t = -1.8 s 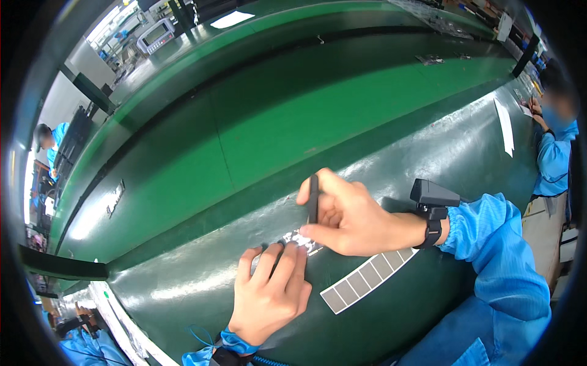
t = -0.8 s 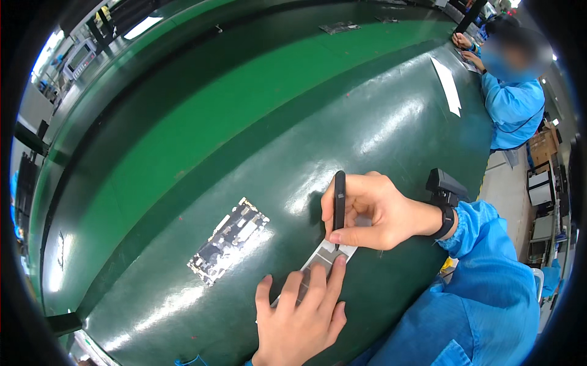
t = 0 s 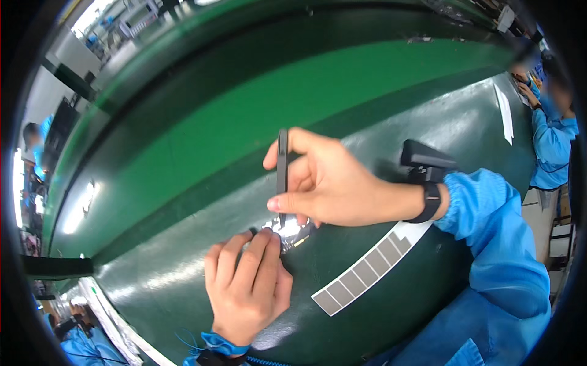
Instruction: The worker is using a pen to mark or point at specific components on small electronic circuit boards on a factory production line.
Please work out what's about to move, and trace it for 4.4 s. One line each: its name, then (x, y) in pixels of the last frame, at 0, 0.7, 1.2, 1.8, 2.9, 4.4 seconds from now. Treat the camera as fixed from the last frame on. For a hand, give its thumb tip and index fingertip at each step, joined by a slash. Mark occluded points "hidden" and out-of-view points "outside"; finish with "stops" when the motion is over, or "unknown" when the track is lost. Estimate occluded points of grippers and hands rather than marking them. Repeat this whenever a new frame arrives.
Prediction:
black pen-like tweezers: (282, 176) (277, 175) (282, 156) outside hidden hidden
small black circuit board: (275, 240) (277, 245) (267, 228) (247, 112) (210, 118) (151, 160)
left hand: (273, 264)/(272, 240) (273, 275)/(271, 238) (269, 264)/(264, 229) (234, 125)/(227, 135) (172, 135)/(171, 134) (173, 128)/(175, 130)
right hand: (274, 204)/(271, 168) (269, 209)/(267, 170) (275, 181)/(276, 151) (372, 21)/(362, 24) unknown

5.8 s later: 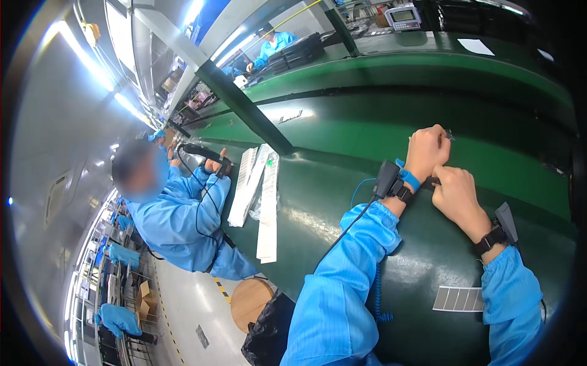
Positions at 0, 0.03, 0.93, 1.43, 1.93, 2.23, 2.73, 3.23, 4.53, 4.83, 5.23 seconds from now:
black pen-like tweezers: (433, 181) (434, 181) (432, 193) (429, 199) (430, 193) (426, 195) (438, 191) (438, 192) (426, 200) (424, 200) (429, 202)
right hand: (443, 184)/(439, 180) (442, 185)/(438, 181) (435, 195)/(426, 186) (430, 201)/(421, 191) (421, 191)/(425, 184) (417, 194)/(422, 189) (426, 190)/(432, 189) (426, 190)/(433, 189) (415, 196)/(424, 193) (416, 197)/(425, 193) (422, 193)/(429, 195)

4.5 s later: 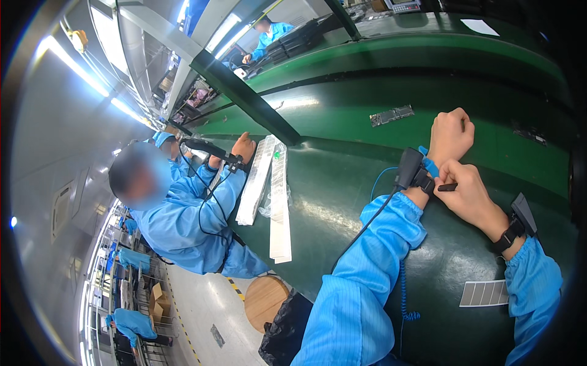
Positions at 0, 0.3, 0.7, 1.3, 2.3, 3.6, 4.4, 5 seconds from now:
black pen-like tweezers: (448, 188) (446, 188) (450, 190) (459, 196) (565, 191) (521, 256) (532, 224) (523, 213)
small black circuit board: (530, 135) (530, 135) (530, 135) (530, 135) (530, 135) (530, 135) (450, 120) (487, 236)
left hand: (463, 121)/(464, 121) (463, 119)/(464, 121) (467, 125)/(466, 125) (474, 129)/(473, 130) (447, 126)/(447, 124) (456, 296)/(483, 283) (450, 128)/(448, 105) (474, 242)/(492, 224)
right hand: (435, 184)/(445, 181) (436, 185)/(446, 180) (443, 181)/(450, 182) (444, 184)/(452, 188) (563, 170)/(549, 201) (506, 262)/(521, 249) (526, 222)/(534, 215) (513, 215)/(523, 204)

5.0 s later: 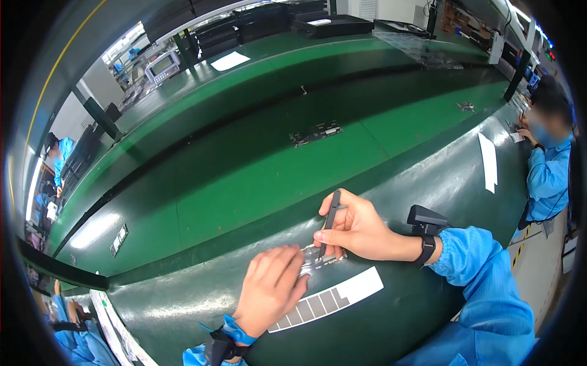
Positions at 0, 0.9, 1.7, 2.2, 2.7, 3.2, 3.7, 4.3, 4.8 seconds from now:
black pen-like tweezers: (328, 222) (330, 226) (364, 274) (316, 226) (303, 219) (312, 215) (321, 213) (400, 260) (397, 258)
left hand: (301, 279)/(302, 257) (303, 286)/(314, 261) (338, 329)/(354, 308) (332, 319)/(347, 305) (282, 279)/(291, 261) (293, 273)/(301, 257) (307, 277)/(316, 251) (376, 332)/(386, 299) (375, 333)/(385, 299)
right hand: (318, 235)/(323, 214) (319, 239)/(327, 221) (355, 292)/(358, 273) (304, 246)/(307, 222) (293, 232)/(295, 207) (302, 227)/(303, 204) (312, 227)/(314, 203) (393, 280)/(392, 261) (387, 274)/(388, 257)

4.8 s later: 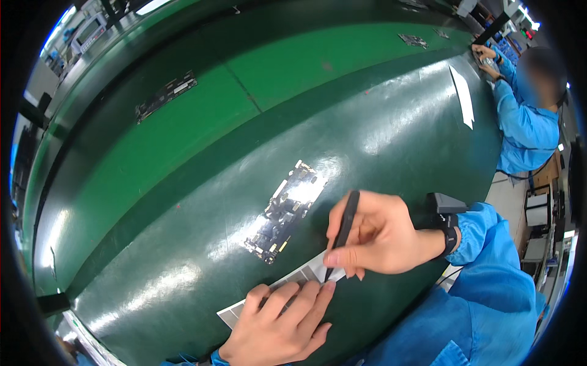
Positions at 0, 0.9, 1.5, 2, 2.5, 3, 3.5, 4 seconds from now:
black pen-like tweezers: (342, 234) (252, 193) (265, 194) (315, 155) (392, 116) (393, 125) hidden hidden
small black circuit board: (284, 211) (266, 245) (274, 245) (276, 228) (233, 119) (196, 110) stops
small black circuit board: (166, 96) (166, 96) (166, 96) (166, 96) (166, 96) (119, 141) (278, 224) (262, 217)
left hand: (323, 326)/(331, 288) (264, 290)/(260, 261) (268, 286)/(269, 258) (271, 287)/(271, 256) (214, 137)/(203, 141) (126, 151)/(112, 144) (257, 250)/(247, 226) (267, 277)/(284, 255)
right hand: (328, 259)/(327, 233) (252, 228)/(227, 174) (262, 223)/(237, 175) (295, 173)/(286, 130) (390, 116)/(386, 107) (381, 113)/(374, 130) unknown

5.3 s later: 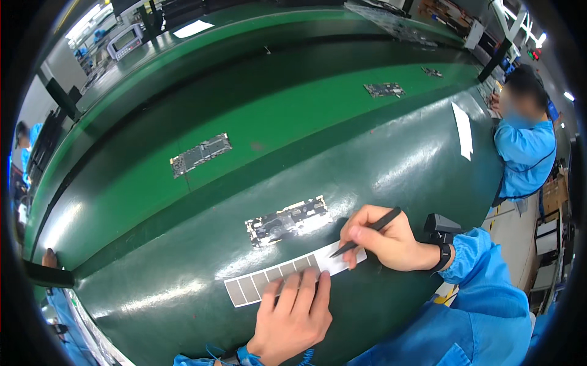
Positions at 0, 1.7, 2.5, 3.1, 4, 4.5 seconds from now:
black pen-like tweezers: (368, 231) (341, 177) (357, 183) (385, 220) (332, 158) (340, 158)
small black circuit board: (287, 221) (321, 226) (338, 214) (351, 193) stops
left hand: (323, 307)/(328, 279) (311, 269)/(317, 235) (327, 260)/(331, 225) (356, 291)/(365, 266) (307, 242)/(317, 224) (313, 238)/(321, 211)
right hand: (351, 236)/(349, 241) (330, 195)/(332, 173) (350, 195)/(358, 178) (383, 241)/(382, 222) (324, 174)/(326, 155) (331, 178)/(334, 156)

